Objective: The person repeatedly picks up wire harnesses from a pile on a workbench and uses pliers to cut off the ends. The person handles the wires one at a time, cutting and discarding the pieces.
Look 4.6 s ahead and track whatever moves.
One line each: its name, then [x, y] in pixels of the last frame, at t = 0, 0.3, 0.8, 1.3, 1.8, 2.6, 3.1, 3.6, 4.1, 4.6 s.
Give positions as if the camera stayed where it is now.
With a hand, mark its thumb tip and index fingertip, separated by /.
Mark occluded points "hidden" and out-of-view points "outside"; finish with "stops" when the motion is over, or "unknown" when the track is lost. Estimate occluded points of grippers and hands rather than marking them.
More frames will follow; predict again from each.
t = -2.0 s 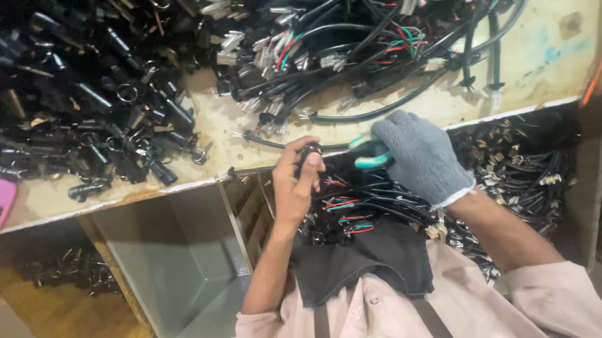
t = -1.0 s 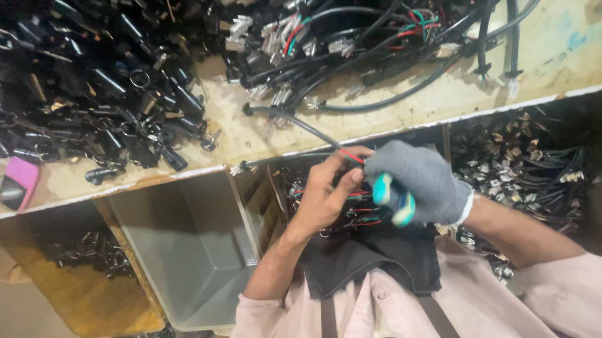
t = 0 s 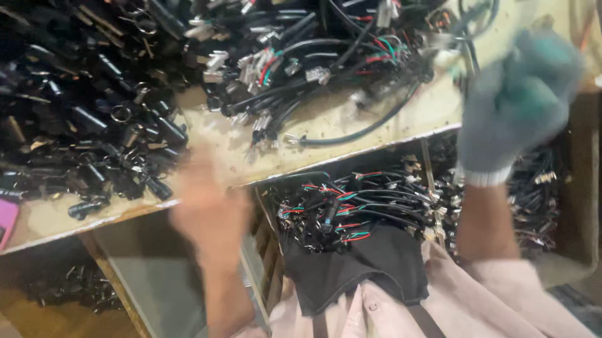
teal-handled pliers: [531, 84] [312, 117] [365, 97] [278, 109] [362, 92] [399, 126] [390, 141] [344, 248] [359, 178] [420, 118]
black ignition lock barrel: hidden hidden [208, 135] [194, 136] [206, 163] [307, 185] [313, 191] [321, 202] [324, 199] [343, 221]
black wire harness: hidden hidden hidden hidden hidden [323, 96] [338, 99] [290, 133] [270, 138] [292, 153]
left hand: [246, 170]/[214, 142] [203, 124]/[181, 107] [230, 159]/[221, 125] [200, 146]/[194, 121] [224, 183]/[215, 141] [311, 190]/[312, 183] [330, 201]/[328, 182] [326, 204]/[334, 178] [331, 199]/[329, 186] [360, 234]/[352, 205]
right hand: [477, 74]/[471, 82] [305, 121]/[311, 96] [368, 88]/[361, 71] [305, 105]/[294, 77] [364, 80]/[364, 73] [391, 134]/[397, 110] [406, 137]/[406, 124] [337, 222]/[327, 210] [341, 188]/[339, 183] [343, 177]/[337, 161]

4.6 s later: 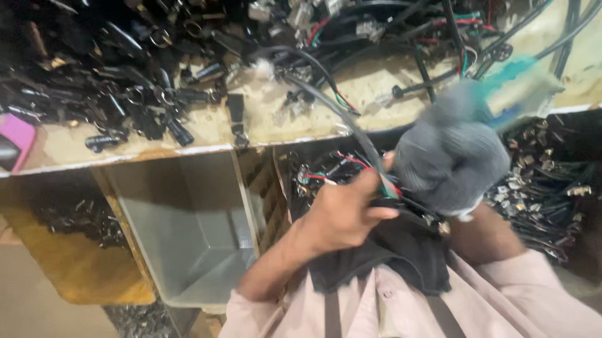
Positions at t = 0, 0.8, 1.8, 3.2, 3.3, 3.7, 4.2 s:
teal-handled pliers: [508, 92] [398, 84] [462, 134] [414, 73] [480, 59] [437, 98] [445, 101]
black wire harness: hidden [300, 116] [400, 169] hidden hidden hidden hidden
black ignition lock barrel: hidden hidden hidden [358, 145] [343, 146] [372, 153] [359, 152]
black wire harness: hidden hidden hidden [354, 11] [385, 45] [373, 49] [368, 58]
left hand: [395, 213]/[392, 182] [331, 180]/[338, 154] [376, 223]/[395, 189] [377, 158]/[367, 130] [356, 149]/[349, 127] [389, 163]/[389, 135] [368, 153]/[380, 131]
right hand: [393, 149]/[391, 129] [359, 139]/[350, 125] [458, 131]/[446, 109] [411, 67]/[419, 47] [451, 60]/[452, 41] [420, 99]/[437, 67] [436, 113]/[437, 75]

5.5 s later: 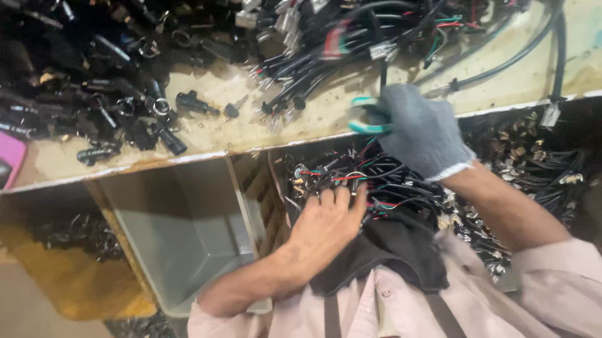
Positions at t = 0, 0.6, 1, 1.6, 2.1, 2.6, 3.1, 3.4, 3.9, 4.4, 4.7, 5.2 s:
teal-handled pliers: [371, 115] [468, 92] [408, 134] [422, 145] [456, 74] [514, 58] [444, 102] [427, 132] [389, 214] [514, 158] [437, 160] [463, 144]
black ignition lock barrel: [194, 103] [195, 112] [348, 178] [364, 160] [378, 199] hidden hidden hidden hidden hidden hidden hidden
black wire harness: hidden hidden [430, 70] [375, 83] [370, 113] hidden hidden hidden hidden hidden hidden hidden
black ignition lock barrel: hidden hidden hidden hidden hidden hidden [201, 107] [333, 170] [361, 159] [355, 173] [357, 178] [347, 167]
black wire harness: hidden hidden hidden hidden hidden hidden hidden [416, 42] [364, 98] [363, 95] [377, 95] [380, 90]
left hand: [344, 223]/[371, 187] [212, 121]/[197, 105] [367, 201]/[366, 161] [367, 165]/[366, 144] [382, 212]/[401, 178] [271, 124]/[279, 100] [224, 107]/[192, 70] [332, 168]/[344, 152] [368, 163]/[374, 150] [367, 178]/[365, 157] [363, 181]/[366, 165] [341, 162]/[349, 143]
right hand: [364, 114]/[381, 96] [419, 103]/[426, 75] [422, 128]/[427, 118] [387, 161]/[388, 154] [381, 89]/[383, 89] [489, 57]/[505, 41] [441, 89]/[460, 80] [432, 120]/[438, 111] [390, 180]/[387, 177] [388, 160]/[391, 149] [392, 150]/[397, 130] [384, 147]/[393, 146]

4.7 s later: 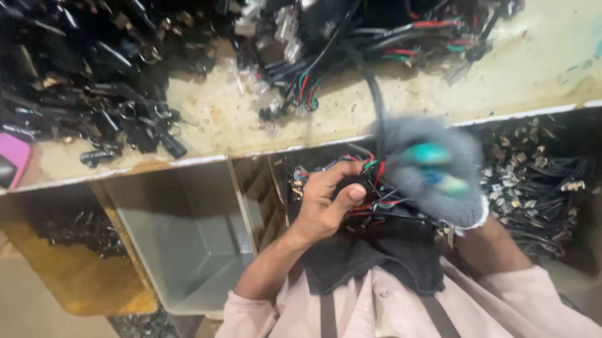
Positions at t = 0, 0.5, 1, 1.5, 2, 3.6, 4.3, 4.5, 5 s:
teal-handled pliers: [435, 169] [461, 156] [539, 88] [492, 113] [408, 97] [415, 100] [520, 74] [432, 218] [531, 161]
black ignition lock barrel: [356, 184] [345, 174] hidden hidden hidden hidden hidden hidden hidden
black wire harness: [376, 101] [379, 97] [376, 107] [403, 183] [403, 183] hidden hidden hidden hidden
black wire harness: hidden hidden hidden [409, 8] [362, 60] hidden hidden hidden hidden
black ignition lock barrel: hidden hidden hidden hidden hidden hidden [237, 106] [340, 168] [360, 182]
black wire harness: hidden hidden hidden hidden hidden [441, 19] [466, 14] [401, 70] [411, 81]
left hand: [362, 188]/[365, 171] [339, 169]/[348, 149] [403, 236]/[397, 209] [293, 180]/[309, 157] [256, 143]/[235, 123] [180, 42]/[175, 12] [262, 112]/[248, 83] [341, 172]/[349, 153] [364, 189]/[362, 164]
right hand: [390, 157]/[396, 138] [382, 156]/[391, 155] [420, 79]/[424, 78] [473, 92]/[471, 85] [409, 109]/[422, 91] [414, 101]/[429, 94] [454, 89]/[459, 89] [389, 178]/[392, 173] [396, 160]/[398, 160]

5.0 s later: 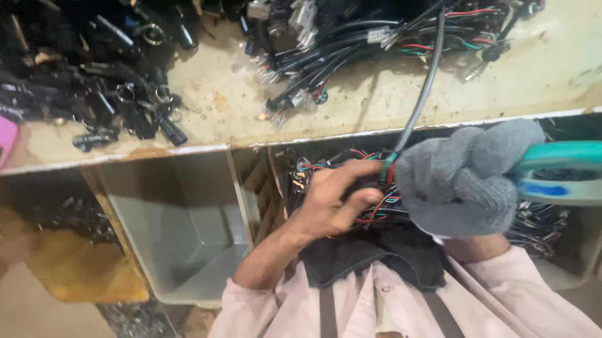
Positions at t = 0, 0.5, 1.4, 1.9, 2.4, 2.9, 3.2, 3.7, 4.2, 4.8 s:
teal-handled pliers: [550, 174] [441, 11] [433, 128] [338, 133] [350, 105] [408, 119] [401, 131] [394, 204] [497, 106] [414, 141]
black wire harness: [428, 84] [417, 210] [400, 225] hidden hidden hidden hidden hidden hidden hidden
black ignition lock barrel: hidden hidden [178, 66] [282, 192] [304, 159] [332, 148] [336, 141] [349, 170] [372, 190] hidden
black wire harness: hidden hidden [365, 104] [349, 88] [351, 41] [336, 61] [350, 80] [310, 126] [337, 134] hidden
left hand: [373, 193]/[372, 167] [365, 220]/[382, 193] [190, 83]/[172, 63] [292, 188]/[301, 184] [322, 166]/[314, 145] [343, 156]/[340, 129] [348, 146]/[348, 127] [366, 169]/[370, 154] [385, 198]/[382, 150] [225, 66]/[202, 53]
right hand: [408, 165]/[411, 165] [383, 34]/[382, 22] [433, 123]/[440, 103] [348, 141]/[354, 121] [370, 97]/[367, 82] [420, 123]/[422, 106] [415, 120]/[419, 107] [385, 169]/[381, 174] [394, 136]/[395, 125] [421, 121]/[422, 112]

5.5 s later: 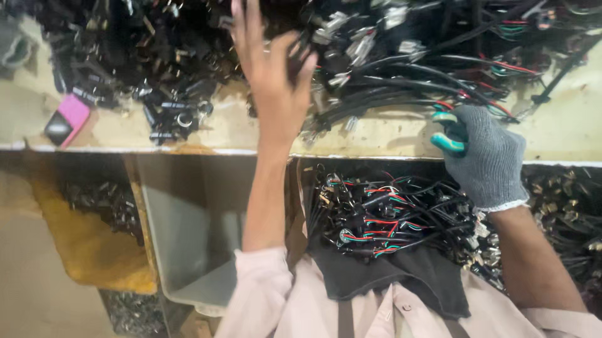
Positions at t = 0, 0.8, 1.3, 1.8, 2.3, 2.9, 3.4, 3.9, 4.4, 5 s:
teal-handled pliers: [449, 132] outside [394, 93] [405, 139] [431, 149] [584, 223] [563, 212] outside [388, 115] [498, 120]
black ignition lock barrel: [299, 58] [396, 202] hidden hidden hidden hidden hidden hidden hidden hidden
black wire harness: [390, 101] [387, 140] [443, 181] hidden hidden hidden hidden hidden hidden hidden
black ignition lock barrel: hidden hidden hidden [270, 113] [388, 180] [379, 194] [382, 212] [393, 223] hidden hidden
black wire harness: hidden hidden hidden [354, 117] [375, 123] [344, 138] [352, 156] [365, 164] [429, 237] hidden
black ignition lock barrel: hidden hidden hidden hidden [276, 117] [276, 117] [276, 117] [276, 117] [276, 117] [394, 191]
black wire harness: hidden [356, 121] [356, 121] [356, 121] [356, 121] [356, 121] [356, 121] [356, 121] [352, 123] [389, 125]
left hand: [315, 57]/[293, 35] [409, 210]/[413, 183] [421, 264]/[441, 217] [277, 117]/[257, 103] [390, 190]/[399, 170] [394, 199]/[393, 175] [402, 223]/[398, 198] [409, 236]/[405, 206] [358, 206]/[366, 179] [391, 201]/[400, 182]
right hand: [441, 141]/[456, 118] [441, 184]/[444, 184] [400, 105]/[414, 88] [420, 136]/[425, 126] [450, 140]/[453, 131] [410, 202]/[416, 179] [427, 194]/[435, 181] [454, 204]/[465, 186] [398, 130]/[411, 104] [451, 145]/[454, 126]

